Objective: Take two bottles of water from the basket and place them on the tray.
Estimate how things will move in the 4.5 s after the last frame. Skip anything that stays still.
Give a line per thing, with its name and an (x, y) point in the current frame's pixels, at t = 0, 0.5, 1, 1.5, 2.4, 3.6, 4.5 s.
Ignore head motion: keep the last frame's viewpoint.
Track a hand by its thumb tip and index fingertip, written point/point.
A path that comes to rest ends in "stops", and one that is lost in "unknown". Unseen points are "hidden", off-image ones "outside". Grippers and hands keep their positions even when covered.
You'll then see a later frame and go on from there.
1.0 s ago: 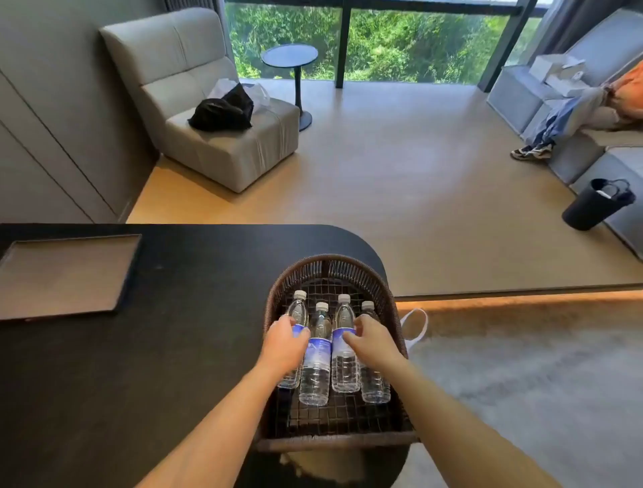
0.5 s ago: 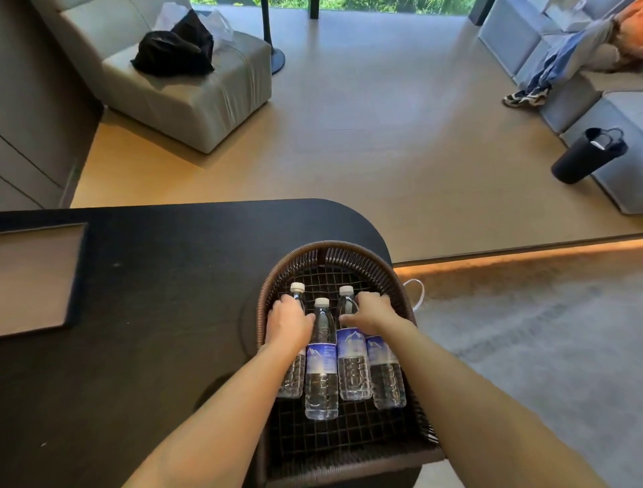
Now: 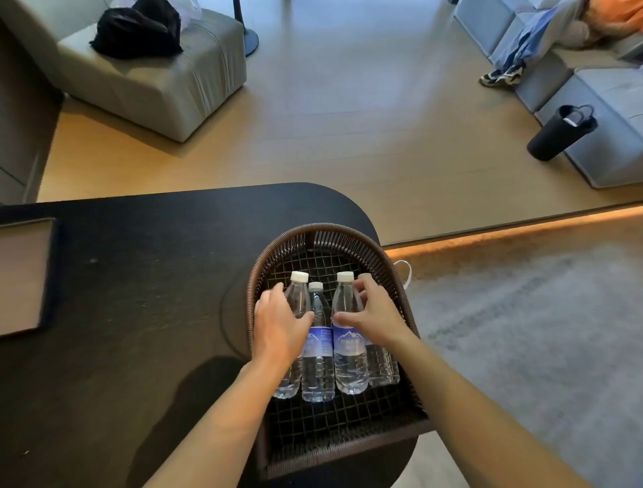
clear water bottle with blue label: (292, 336) (287, 386) outside outside outside outside outside
clear water bottle with blue label: (349, 335) (357, 382) outside outside outside outside outside
left hand: (311, 312)/(293, 293) (311, 398)/(288, 343) outside outside outside outside outside
right hand: (333, 319)/(349, 292) (342, 394)/(360, 348) outside/(304, 462) outside outside outside outside

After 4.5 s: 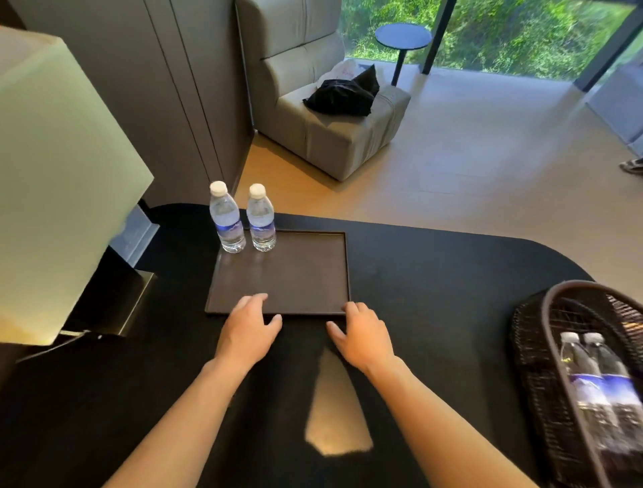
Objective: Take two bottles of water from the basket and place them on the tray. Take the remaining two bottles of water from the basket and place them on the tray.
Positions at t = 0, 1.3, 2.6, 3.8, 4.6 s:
clear water bottle with blue label: (589, 390) (589, 390) (614, 401) outside (335, 370)
clear water bottle with blue label: (620, 388) (620, 388) (640, 405) outside (395, 358)
left hand: (279, 313)/(264, 293) outside/(642, 419) (632, 388)/(615, 375) outside (353, 373)/(334, 344)
right hand: (328, 320)/(343, 313) outside outside outside (384, 373)/(405, 330)

